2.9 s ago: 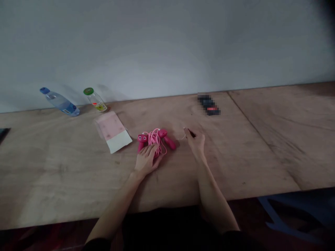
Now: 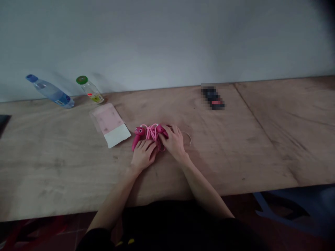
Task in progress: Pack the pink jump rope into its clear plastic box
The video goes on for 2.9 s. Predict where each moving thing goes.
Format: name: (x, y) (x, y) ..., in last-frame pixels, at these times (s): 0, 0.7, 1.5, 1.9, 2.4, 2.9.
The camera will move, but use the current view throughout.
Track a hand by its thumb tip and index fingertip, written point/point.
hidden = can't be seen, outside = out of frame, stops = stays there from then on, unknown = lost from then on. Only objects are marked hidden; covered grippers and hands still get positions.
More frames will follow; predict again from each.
left hand: (156, 148)/(158, 144) (152, 144)/(150, 137) (153, 146)/(153, 141) (156, 149)/(158, 137) (158, 151)/(163, 142) (162, 151)/(161, 145)
right hand: (161, 133)/(159, 126) (171, 130)/(170, 125) (159, 140)/(158, 137) (164, 144)/(156, 143) (178, 134)/(176, 131) (169, 142)/(166, 135)

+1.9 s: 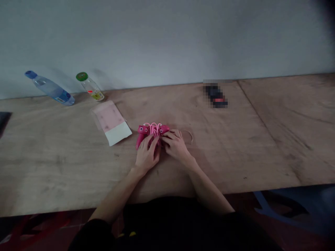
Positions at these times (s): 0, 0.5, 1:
left hand: (157, 147)/(160, 135) (159, 149)/(164, 140) (163, 149)/(162, 143)
right hand: (165, 142)/(157, 141) (180, 133)/(178, 130) (171, 140)/(167, 134)

